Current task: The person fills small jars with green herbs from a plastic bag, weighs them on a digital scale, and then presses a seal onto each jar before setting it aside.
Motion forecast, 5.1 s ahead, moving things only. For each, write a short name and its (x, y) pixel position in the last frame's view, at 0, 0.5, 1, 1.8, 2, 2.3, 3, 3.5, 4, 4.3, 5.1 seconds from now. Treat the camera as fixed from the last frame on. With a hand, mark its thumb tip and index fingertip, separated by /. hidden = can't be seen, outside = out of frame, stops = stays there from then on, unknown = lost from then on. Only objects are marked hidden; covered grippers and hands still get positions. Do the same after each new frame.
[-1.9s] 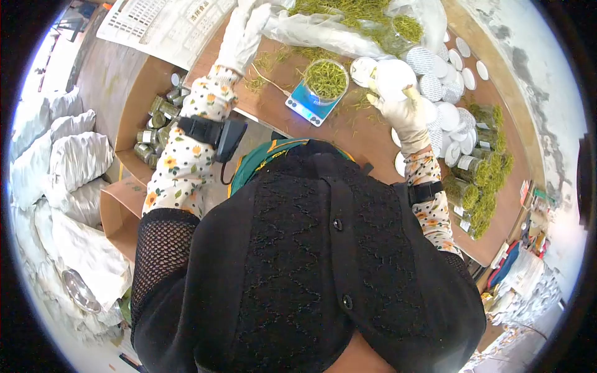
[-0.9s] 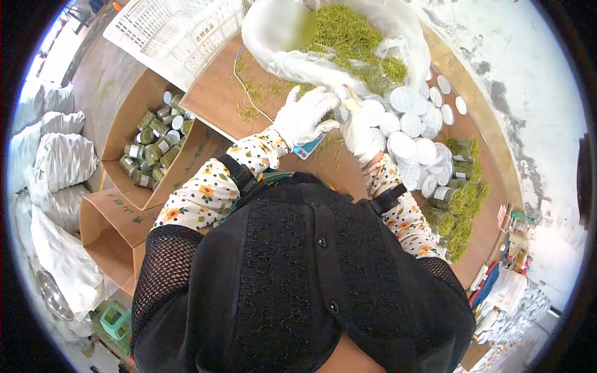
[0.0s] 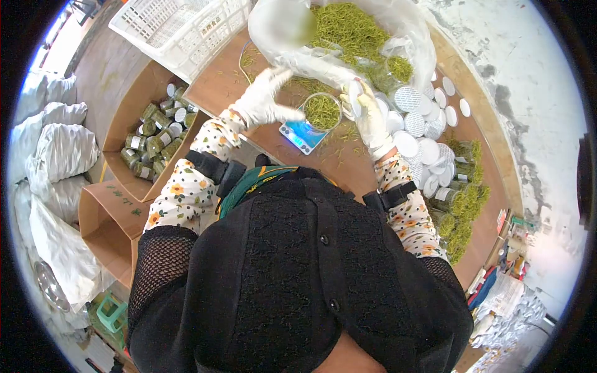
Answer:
clear jar of green herbs: (320, 114) (307, 118) (341, 90) (404, 170) (405, 183) (403, 197) (401, 246) (400, 239) (402, 242) (401, 241) (395, 226)
round white jar lid: (355, 98) (311, 108) (363, 77) (408, 192) (407, 202) hidden hidden hidden hidden hidden (418, 247)
left hand: (298, 115)/(292, 66) (316, 133)/(313, 97) (318, 90)/(321, 67) (408, 150)/(422, 135) (412, 173)/(427, 148) (424, 158)/(421, 160) (421, 224)/(415, 212) (415, 220)/(423, 203) (420, 217)/(425, 203) (420, 211)/(421, 202) (411, 189)/(408, 193)
right hand: (357, 95)/(353, 80) (310, 126)/(306, 101) (348, 88)/(358, 66) (421, 192)/(429, 181) (426, 205)/(432, 190) (428, 230)/(433, 223) (408, 265)/(418, 261) (406, 256)/(412, 250) (411, 269)/(416, 260) (412, 268)/(418, 261) (409, 241)/(421, 240)

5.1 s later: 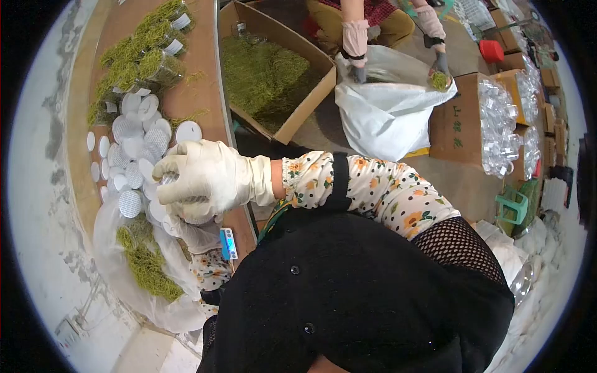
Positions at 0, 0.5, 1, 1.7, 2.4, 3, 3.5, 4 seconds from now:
clear jar of green herbs: (194, 207) (197, 196) (203, 193) (205, 193) (195, 195) (191, 217) (195, 238) (192, 264)
round white jar lid: (177, 185) (188, 167) (195, 165) (197, 167) (187, 173) (175, 197) (175, 214) (176, 250)
left hand: (165, 207)/(172, 181) (167, 197)/(167, 176) (169, 194)/(175, 171) (168, 189)/(177, 168) (158, 201)/(171, 175) (155, 231)/(164, 203) (164, 258)/(170, 234) (184, 276)/(174, 262)
right hand: (184, 208)/(170, 200) (187, 191)/(170, 182) (192, 187)/(175, 176) (192, 182)/(176, 172) (186, 187)/(169, 176) (172, 210)/(157, 205) (172, 230)/(153, 220) (186, 266)/(156, 255)

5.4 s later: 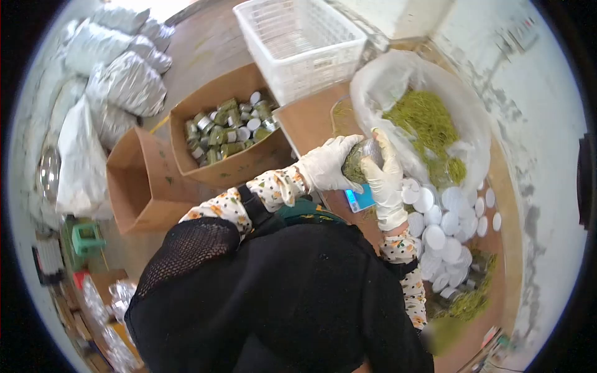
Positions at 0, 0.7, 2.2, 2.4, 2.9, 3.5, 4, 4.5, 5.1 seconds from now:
clear jar of green herbs: (440, 298) (440, 298) (440, 298) (440, 298) (434, 298) (440, 240) (383, 161) stops
left hand: (359, 190)/(361, 139) (276, 95)/(279, 98) (323, 151)/(322, 153) (321, 148)/(320, 150) (320, 156)/(319, 157) (325, 156)/(320, 156) (323, 156)/(320, 156) (323, 152)/(321, 151) (317, 155)/(316, 155)
right hand: (369, 158)/(379, 134) (423, 208)/(422, 204) (428, 295)/(442, 302) (425, 294)/(437, 302) (430, 291)/(434, 299) (429, 241)/(440, 246) (376, 170)/(385, 163) (401, 181)/(405, 168) (399, 186)/(400, 178)

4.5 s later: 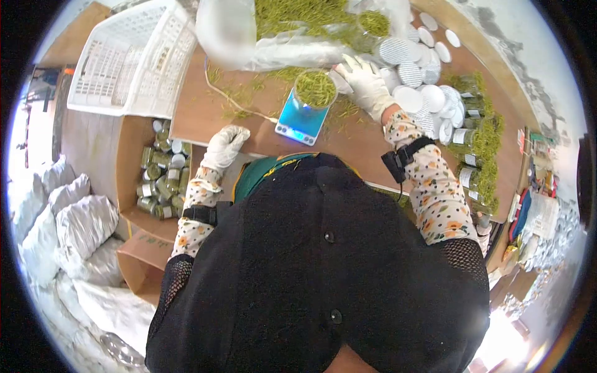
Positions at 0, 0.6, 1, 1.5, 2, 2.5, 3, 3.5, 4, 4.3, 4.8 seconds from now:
round white jar lid: (342, 79) (354, 89) (359, 114) stops
handful of green herbs: hidden hidden hidden hidden hidden (315, 14) (322, 27) (316, 93) hidden hidden hidden
left hand: (246, 136)/(245, 135) (245, 145)/(244, 143) (246, 142)/(244, 142) (228, 157)/(229, 157) (228, 156)/(228, 157) (229, 166)/(229, 165) (295, 119)/(267, 71) (332, 108)/(319, 58) (331, 110)/(314, 53) (295, 94)/(251, 40) (231, 121)/(190, 106)
right hand: (349, 84)/(341, 65) (352, 92)/(346, 82) (341, 58)/(342, 46) (311, 18)/(318, 13) (307, 13)/(312, 3) (306, 12)/(306, 4) (322, 22)/(317, 18) (312, 97)/(310, 93) (328, 62)/(321, 55) (316, 3)/(313, 0) (295, 13)/(291, 6)

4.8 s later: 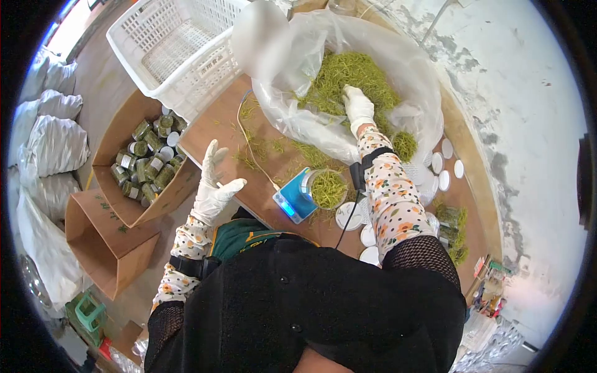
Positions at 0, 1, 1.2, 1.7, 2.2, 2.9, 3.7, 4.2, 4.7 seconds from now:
left hand: (245, 183)/(214, 141) (239, 178)/(225, 147) (234, 182)/(224, 158) (245, 185)/(239, 159) (244, 184)/(239, 161) (217, 181)/(211, 165) (241, 184)/(238, 165) (239, 186)/(236, 166) (228, 185)/(223, 166)
right hand: (345, 96)/(345, 87) (382, 93)/(380, 91) (384, 106)/(383, 103) (346, 191)/(342, 181) (331, 192)/(328, 182) (348, 120)/(357, 116) (350, 177)/(346, 166) (373, 174)/(375, 167) (347, 212)/(350, 202)

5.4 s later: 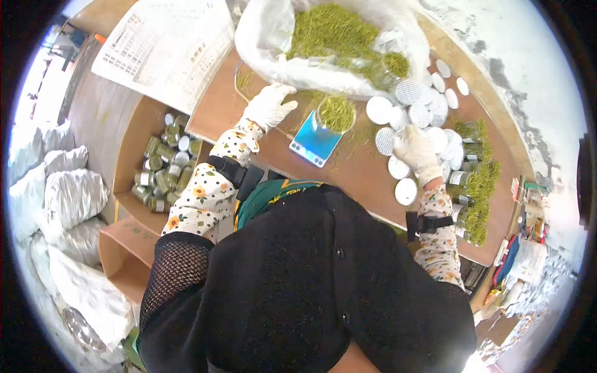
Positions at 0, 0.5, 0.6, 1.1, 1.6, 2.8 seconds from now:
round white jar lid: (405, 143) (402, 155) (402, 156) (404, 147) (401, 148) (412, 146)
left hand: (293, 102)/(290, 89) (317, 50)/(317, 35) (320, 51)/(320, 36) (319, 35)/(318, 33) (343, 104)/(349, 99) (376, 80)/(379, 54)
right hand: (397, 141)/(405, 135) (397, 150)/(405, 143) (400, 152)/(408, 144) (397, 140)/(404, 137) (392, 144)/(399, 139) (401, 149)/(413, 121)

